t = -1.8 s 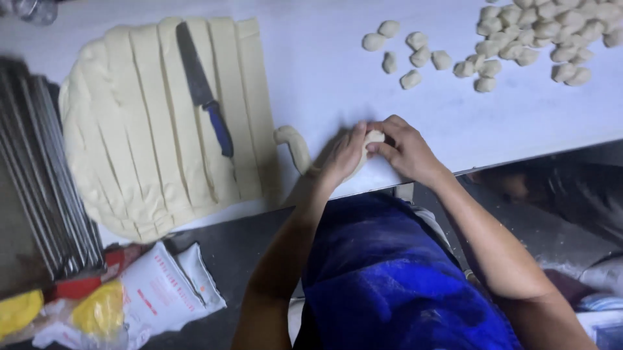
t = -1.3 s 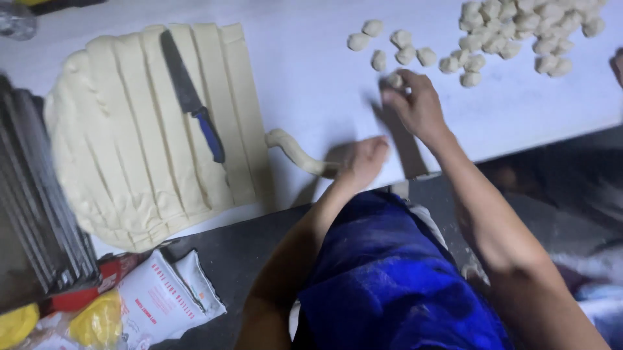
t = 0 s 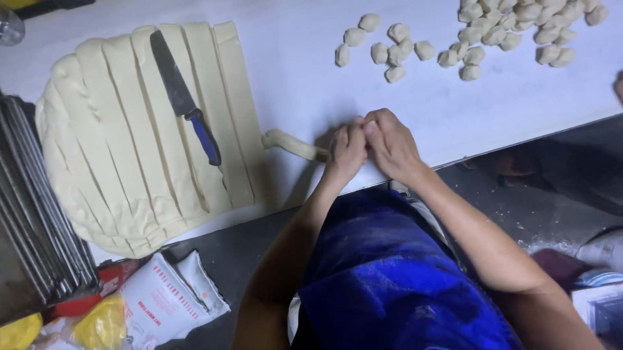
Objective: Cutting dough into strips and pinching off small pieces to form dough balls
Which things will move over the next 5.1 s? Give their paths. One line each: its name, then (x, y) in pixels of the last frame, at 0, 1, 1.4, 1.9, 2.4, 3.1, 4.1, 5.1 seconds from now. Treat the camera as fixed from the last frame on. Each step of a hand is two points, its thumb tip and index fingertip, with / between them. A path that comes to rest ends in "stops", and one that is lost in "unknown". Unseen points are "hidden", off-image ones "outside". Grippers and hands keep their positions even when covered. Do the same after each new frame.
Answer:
short dough rope: (319, 154) (329, 161) (343, 164) (324, 161) (324, 152) (332, 151) (372, 154) (358, 148)
left hand: (355, 124)/(365, 141) (392, 154)/(393, 162) (347, 119)/(364, 141) (368, 134)/(370, 148) (361, 119)/(369, 141) (362, 115)/(376, 138) (410, 145)/(403, 155) (368, 101)/(370, 109)
right hand: (370, 123)/(364, 121) (378, 83)/(385, 88) (354, 141)/(354, 119) (369, 102)/(388, 70) (373, 110)/(368, 119) (373, 114)/(370, 115) (400, 71)/(401, 81) (364, 147)/(364, 113)

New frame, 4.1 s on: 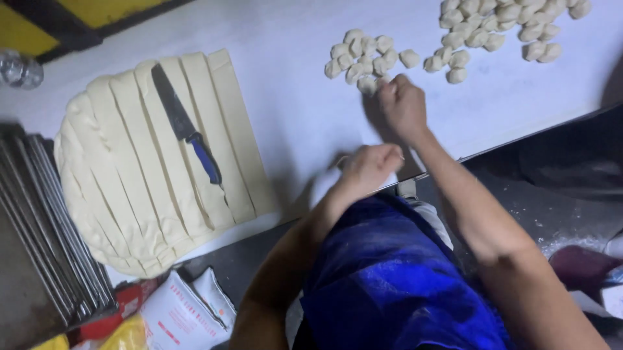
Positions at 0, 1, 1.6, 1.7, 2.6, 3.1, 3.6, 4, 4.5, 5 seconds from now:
short dough rope: (365, 163) (352, 158) (380, 156) (361, 138) (354, 152) (378, 150) (363, 142) (382, 140) (391, 142) (379, 138)
left hand: (400, 153)/(395, 163) (357, 114)/(362, 120) (396, 145)/(396, 156) (359, 128)/(362, 132) (351, 118)/(363, 133) (380, 123)/(384, 152) (358, 118)/(368, 135) (374, 122)/(381, 145) (395, 136)/(393, 147) (364, 121)/(376, 136)
right hand: (387, 84)/(390, 93) (357, 157)/(355, 126) (393, 83)/(398, 89) (376, 119)/(392, 78) (374, 146)/(382, 108) (390, 126)/(383, 126) (381, 144)/(395, 97) (373, 148)/(379, 117) (402, 101)/(407, 113) (374, 148)/(376, 128)

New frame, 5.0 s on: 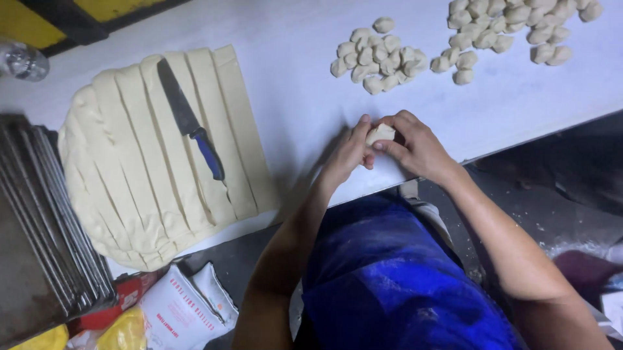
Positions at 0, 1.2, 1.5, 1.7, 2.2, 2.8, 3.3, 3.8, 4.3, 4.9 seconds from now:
long dough strip: (248, 128) (248, 128) (248, 128) (248, 128) (248, 128) (216, 136) (227, 136) (280, 232) (381, 133) (385, 132)
cluster of small dough pieces: (377, 58) (377, 58) (394, 44) (429, 18) (440, 26) hidden hidden hidden hidden hidden
left hand: (366, 117)/(378, 132) (321, 137)/(322, 151) (327, 165)/(322, 178) (317, 155)/(321, 178) (294, 156)/(296, 153) (232, 184)/(237, 197) (195, 50)/(215, 63) (300, 207)/(310, 212) (288, 193)/(273, 181) (326, 119)/(314, 98)
right hand: (376, 144)/(378, 123) (339, 144)/(341, 115) (324, 107)/(319, 75) (376, 50)/(380, 33) (337, 111)/(333, 103) (182, 69)/(187, 63) (204, 87)/(208, 41) (288, 163)/(270, 164) (439, 154)/(424, 126) (337, 130)/(329, 112)

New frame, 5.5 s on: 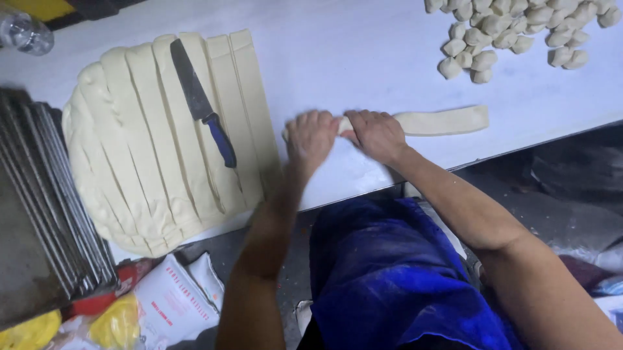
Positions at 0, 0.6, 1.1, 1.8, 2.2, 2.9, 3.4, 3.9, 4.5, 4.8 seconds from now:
long dough strip: (389, 124) (387, 133) (305, 164) (318, 162) (312, 149) (324, 142) (321, 172) (295, 174) (300, 174) (307, 174)
left hand: (342, 124)/(329, 124) (384, 123)/(368, 130) (343, 142)/(331, 122) (382, 153)/(376, 130) (362, 106)/(349, 83) (346, 115)/(331, 90) (387, 148)/(386, 137) (353, 138)/(367, 157) (353, 143)/(365, 170) (394, 172)/(394, 182)
right hand: (347, 136)/(350, 111) (406, 137)/(412, 123) (345, 150)/(341, 123) (383, 168)/(383, 140) (370, 107)/(365, 89) (369, 102)/(369, 80) (413, 166)/(404, 150) (361, 162)/(363, 139) (361, 143)/(363, 149) (397, 123)/(402, 127)

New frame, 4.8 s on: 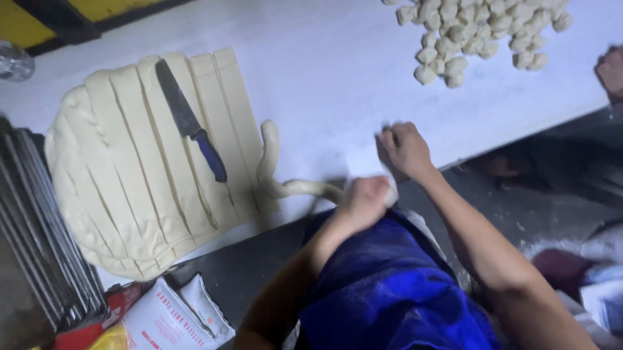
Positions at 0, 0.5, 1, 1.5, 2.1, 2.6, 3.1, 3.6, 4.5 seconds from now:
long dough strip: (302, 187) (299, 186) (292, 188) (293, 180) (289, 182) (290, 184) (289, 187) (294, 183) (301, 175)
small dough piece: (391, 136) (394, 25) stops
small dough piece: hidden hidden (385, 117) (374, 56) stops
small dough piece: hidden hidden hidden (370, 139) (358, 74) stops
small dough piece: hidden hidden hidden hidden hidden hidden hidden (353, 150) (384, 88)
left hand: (385, 180)/(386, 189) (356, 130)/(364, 141) (379, 164)/(376, 171) (355, 130)/(367, 157) (345, 119)/(355, 129) (381, 162)/(379, 177) (347, 140)/(356, 163) (342, 125)/(351, 136) (352, 133)/(363, 153)
right hand: (385, 133)/(389, 136) (363, 165)/(362, 143) (372, 113)/(383, 118) (363, 142)/(360, 129) (344, 161)/(345, 137) (375, 109)/(388, 105) (357, 140)/(354, 141) (344, 165)/(342, 142) (361, 141)/(361, 126)

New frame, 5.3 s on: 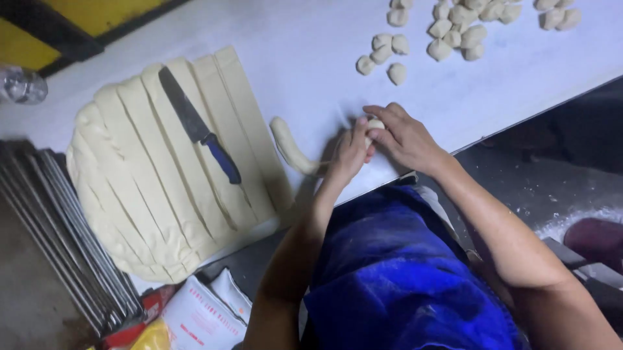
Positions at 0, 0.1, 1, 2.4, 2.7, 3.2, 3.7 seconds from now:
long dough strip: (316, 168) (316, 168) (337, 150) (347, 153) (353, 147) (368, 160) (359, 151)
left hand: (360, 122)/(374, 147) (371, 118)/(379, 144) (394, 122)/(399, 135) (371, 115)/(382, 136) (400, 117)/(401, 139) (383, 109)/(394, 128) (403, 130)/(405, 143)
right hand: (369, 132)/(368, 120) (380, 117)/(377, 122) (404, 96)/(403, 108) (384, 135)/(386, 114) (412, 102)/(410, 113) (389, 133)/(390, 116) (421, 93)/(429, 76)

